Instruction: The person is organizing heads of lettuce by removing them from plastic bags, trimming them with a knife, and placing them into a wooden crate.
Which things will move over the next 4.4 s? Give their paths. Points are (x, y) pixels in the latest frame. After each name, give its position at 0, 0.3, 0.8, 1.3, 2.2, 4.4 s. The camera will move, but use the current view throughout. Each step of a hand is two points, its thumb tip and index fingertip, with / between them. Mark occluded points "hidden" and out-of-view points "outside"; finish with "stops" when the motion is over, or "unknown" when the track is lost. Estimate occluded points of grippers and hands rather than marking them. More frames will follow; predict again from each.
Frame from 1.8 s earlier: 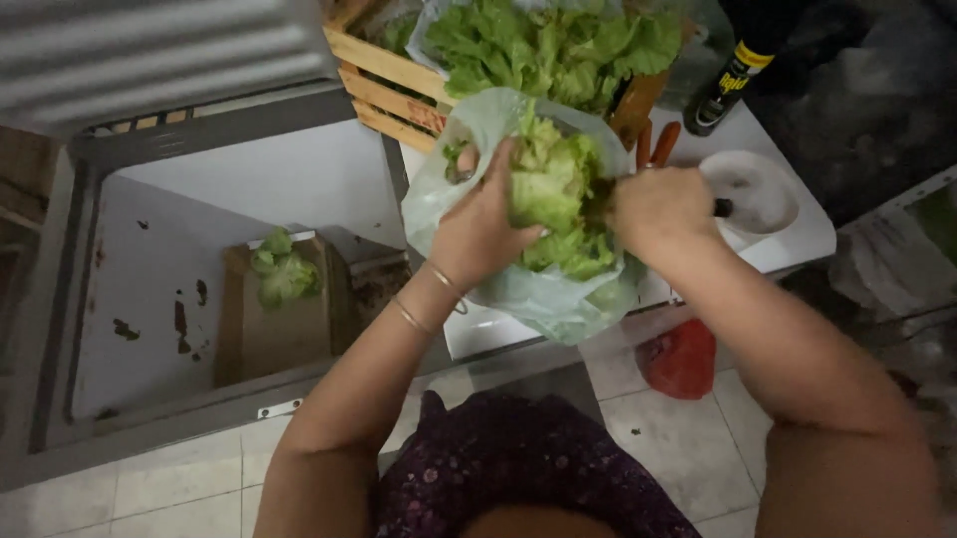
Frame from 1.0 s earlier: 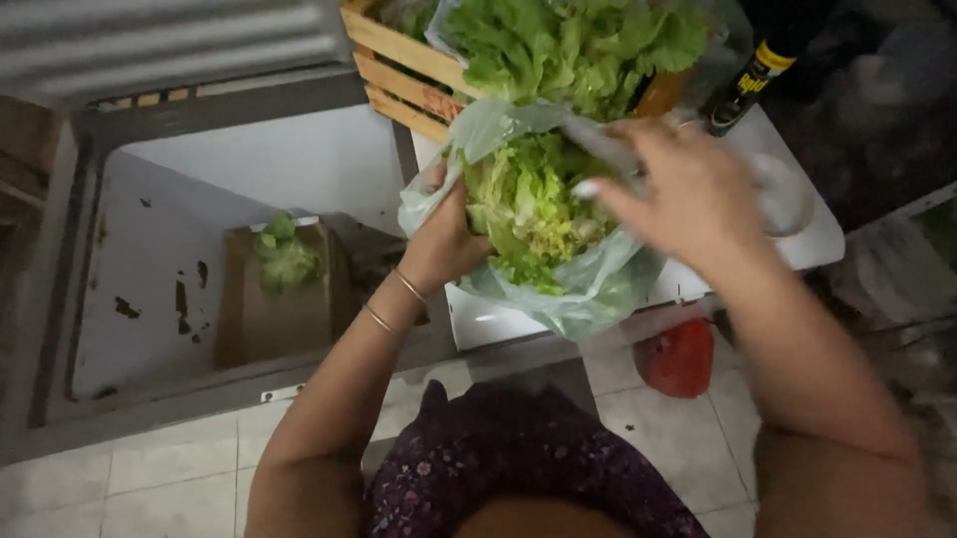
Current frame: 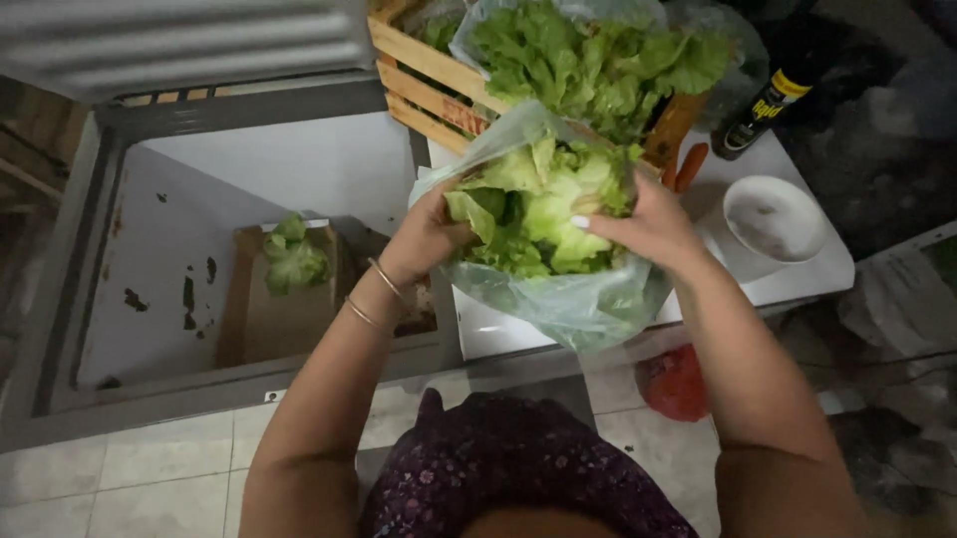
small kitchen knife: hidden hidden hidden (656, 133) (677, 194) hidden
pale green plastic bag of lettuce: (544, 236) (562, 238) (581, 240) (558, 233) stops
head of green lettuce: (571, 202) (643, 127) (657, 78) (546, 139) (479, 128) hidden
left hand: (481, 229)/(485, 178) (497, 217)/(511, 190) (525, 225)/(553, 198) (555, 173)/(501, 77) (425, 94)/(476, 92) (361, 265)/(362, 255)
right hand: (581, 227)/(598, 185) (666, 180)/(691, 137) (679, 121)/(700, 74) (595, 163)/(591, 123) (611, 208)/(618, 180) unknown

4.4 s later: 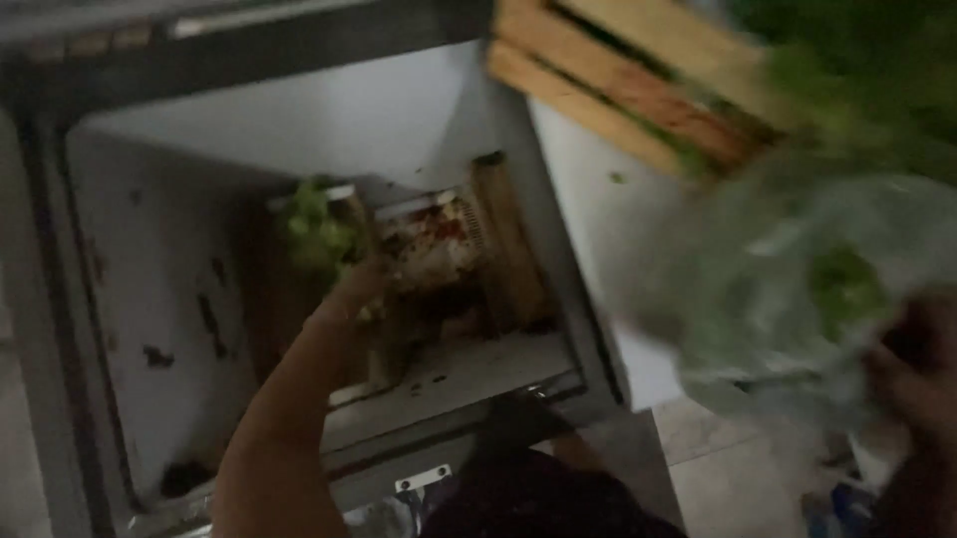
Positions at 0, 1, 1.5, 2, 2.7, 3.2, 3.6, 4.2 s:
small kitchen knife: hidden outside (825, 239) (810, 238) (924, 258) (828, 274) (938, 290) hidden
pale green plastic bag of lettuce: (800, 284) (800, 284) (800, 284) (800, 284) (800, 284) (781, 306) (867, 344) (771, 322)
large head of green lettuce: hidden (862, 283) (782, 274) (795, 297) (804, 287) (789, 303) (880, 301) (868, 261)
left hand: (421, 268)/(414, 249) (781, 337)/(860, 243) (708, 329)/(694, 311) (801, 376)/(760, 342) (733, 327)/(717, 247) (742, 336)/(723, 274) (810, 290)/(804, 242) (700, 229)/(678, 237)

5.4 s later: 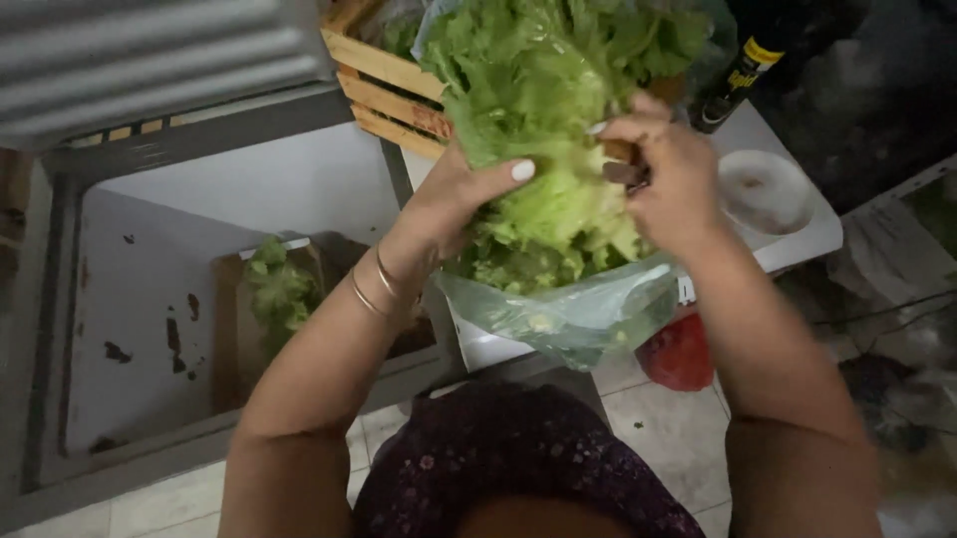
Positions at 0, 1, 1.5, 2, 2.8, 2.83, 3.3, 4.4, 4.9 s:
small kitchen knife: (628, 175) (588, 174) (594, 181) (597, 167) (626, 195) (627, 196) (642, 210) (647, 172) (620, 170)
large head of green lettuce: (546, 149) (514, 153) (511, 145) (513, 151) (515, 161) (515, 162) (437, 101) (547, 143) (543, 151)
loose outer lettuce leaves: hidden hidden hidden hidden (600, 57) (610, 51) (567, 221) hidden hidden
left hand: (535, 161)/(517, 97) (516, 191)/(490, 129) (525, 203)/(497, 142) (526, 194)/(495, 145) (503, 188)/(499, 133) (501, 187)/(496, 132) (400, 123)/(442, 106) (514, 154)/(497, 139) (539, 142)/(514, 116)
right hand: (615, 173)/(611, 132) (558, 224)/(607, 179) (555, 205)/(600, 223) (576, 187)/(617, 196) (620, 109)/(643, 114) (629, 104)/(648, 100) (650, 232)/(665, 235) (604, 224)/(635, 120) (595, 270)/(637, 129)

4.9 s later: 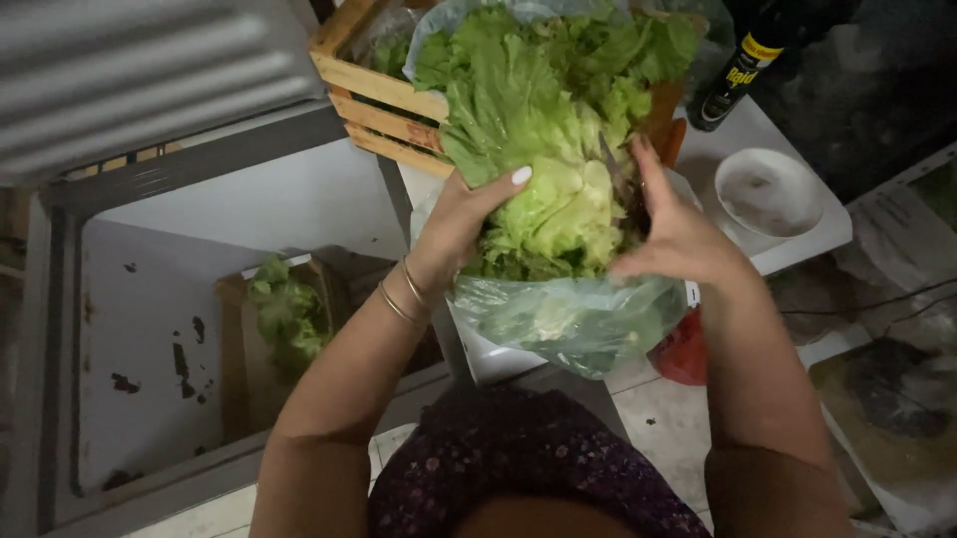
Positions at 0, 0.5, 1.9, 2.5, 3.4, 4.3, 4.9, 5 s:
small kitchen knife: (621, 182) hidden hidden (747, 150) (718, 169) (720, 148) (721, 134) (711, 137)
large head of green lettuce: (541, 167) (563, 161) (700, 98) (657, 78) (479, 73) (524, 117) (515, 104) (513, 109)
left hand: (536, 163)/(509, 132) (552, 211)/(532, 150) (515, 195)/(523, 182) (585, 226)/(551, 151) (453, 162)/(442, 128) (503, 192)/(481, 103) (495, 176)/(471, 97) (490, 178)/(469, 99)
right hand: (599, 286)/(635, 140) (588, 222)/(651, 144) (673, 181)/(778, 132) (650, 178)/(770, 122) (643, 169)/(669, 137) (572, 115)/(621, 101) (644, 109)/(674, 104) (642, 124)/(660, 127)

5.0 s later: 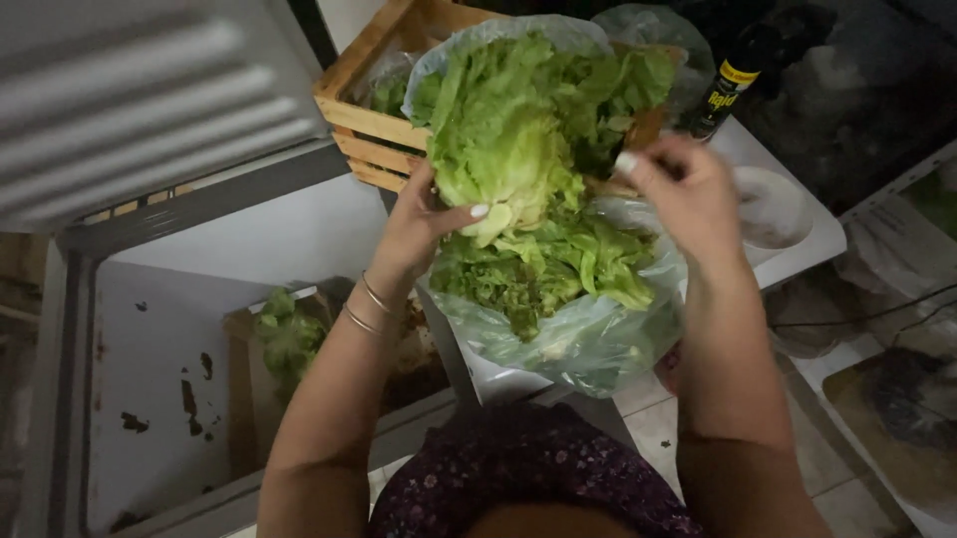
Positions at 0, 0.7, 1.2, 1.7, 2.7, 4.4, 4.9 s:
small kitchen knife: (695, 160) (639, 180) (648, 186) (655, 191) (602, 235) hidden hidden
large head of green lettuce: (505, 142) (521, 135) (460, 119) (442, 84) (425, 104) (270, 356) (257, 380)
left hand: (486, 207)/(463, 135) (499, 205)/(468, 138) (448, 187)/(426, 141) (433, 148)/(419, 134) (402, 155)/(380, 95) (277, 370)/(257, 390) (282, 387)/(282, 398)
right hand: (629, 150)/(646, 152) (603, 170)/(622, 164) (587, 251)/(589, 229) (664, 237)/(652, 201) (589, 253)/(593, 233) unknown

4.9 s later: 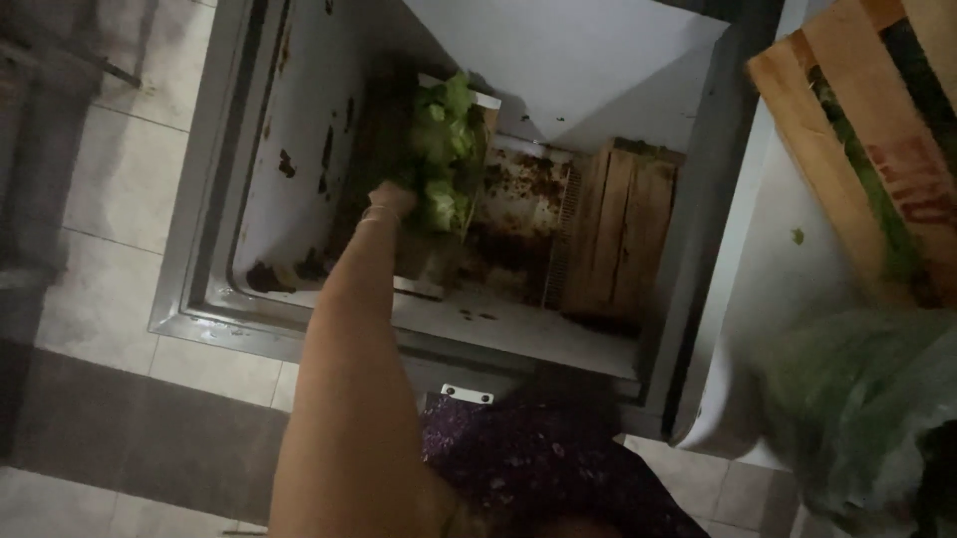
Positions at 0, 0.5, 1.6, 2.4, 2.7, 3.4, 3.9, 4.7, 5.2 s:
small kitchen knife: hidden hidden outside hidden hidden outside outside (819, 516) (878, 531)
pale green plastic bag of lettuce: (867, 418) (867, 418) (934, 441) (892, 409) (903, 408) (918, 415) (886, 405) (865, 374) (847, 365)
large head of green lettuce: (386, 167) hidden (711, 470) (711, 470) (711, 470) hidden hidden hidden hidden
left hand: (409, 195)/(400, 201) (515, 233)/(529, 217) outside (814, 463)/(880, 483) (871, 449)/(882, 476) (883, 513)/outside (954, 537)/(937, 534) outside (901, 510)/(914, 486)

